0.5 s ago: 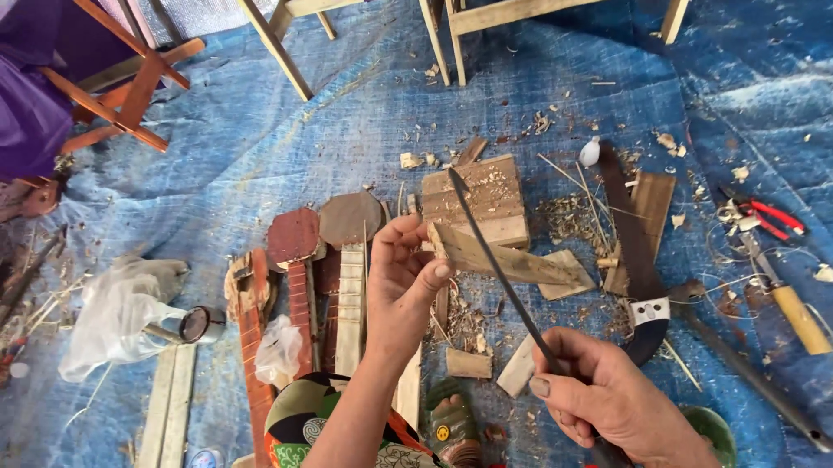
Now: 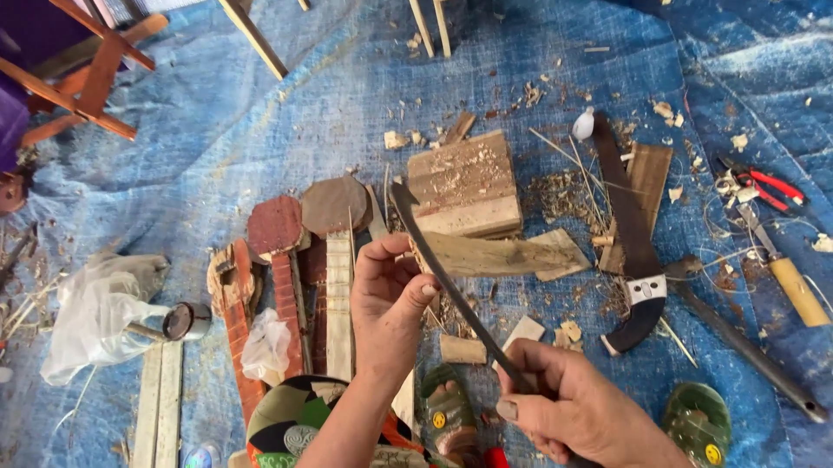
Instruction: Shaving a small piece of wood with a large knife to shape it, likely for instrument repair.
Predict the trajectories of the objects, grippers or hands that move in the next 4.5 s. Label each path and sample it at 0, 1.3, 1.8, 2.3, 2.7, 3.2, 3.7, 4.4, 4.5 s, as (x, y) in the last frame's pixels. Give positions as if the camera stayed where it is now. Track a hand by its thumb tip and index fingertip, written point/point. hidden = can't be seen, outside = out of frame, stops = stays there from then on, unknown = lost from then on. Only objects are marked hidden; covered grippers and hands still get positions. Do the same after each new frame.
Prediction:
flat piece of wood: (488, 256) (484, 257) (486, 269) (489, 255) (475, 235) (473, 215) (482, 169) (532, 178) (534, 194)
large hooked knife: (492, 347) (531, 345) (546, 340) (535, 346) (565, 331) (593, 334) (629, 361) (619, 359) (613, 358)
left hand: (438, 283)/(409, 241) (417, 275)/(402, 239) (446, 278)/(441, 248) (456, 258)/(444, 228) (440, 231)/(424, 201) (437, 189)/(419, 164) (460, 127)/(461, 126) (485, 123)/(532, 127) (476, 136)/(527, 148)
right hand: (504, 399)/(509, 390) (532, 384)/(534, 374) (543, 403)/(540, 375) (534, 396)/(534, 375) (552, 353)/(551, 341) (576, 350)/(573, 338) (618, 380)/(619, 373) (631, 370)/(616, 372) (627, 366)/(612, 358)

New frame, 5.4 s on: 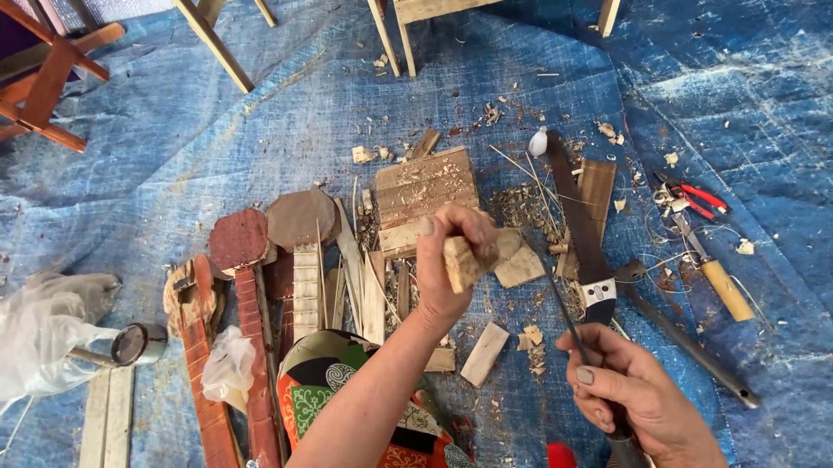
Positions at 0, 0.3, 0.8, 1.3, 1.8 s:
flat piece of wood: (476, 256) (477, 249) (450, 217) (455, 188) (446, 174)
large hooked knife: (579, 346) (581, 341) (528, 323) (485, 321) (527, 294)
left hand: (435, 214)/(475, 240) (387, 214)/(419, 213) (382, 152)/(405, 129) (369, 140)/(362, 118) (349, 130)/(362, 110)
right hand: (579, 372)/(559, 343) (582, 363)/(568, 349) (527, 361)/(530, 357) (489, 365)/(498, 355) (513, 313)/(520, 312)

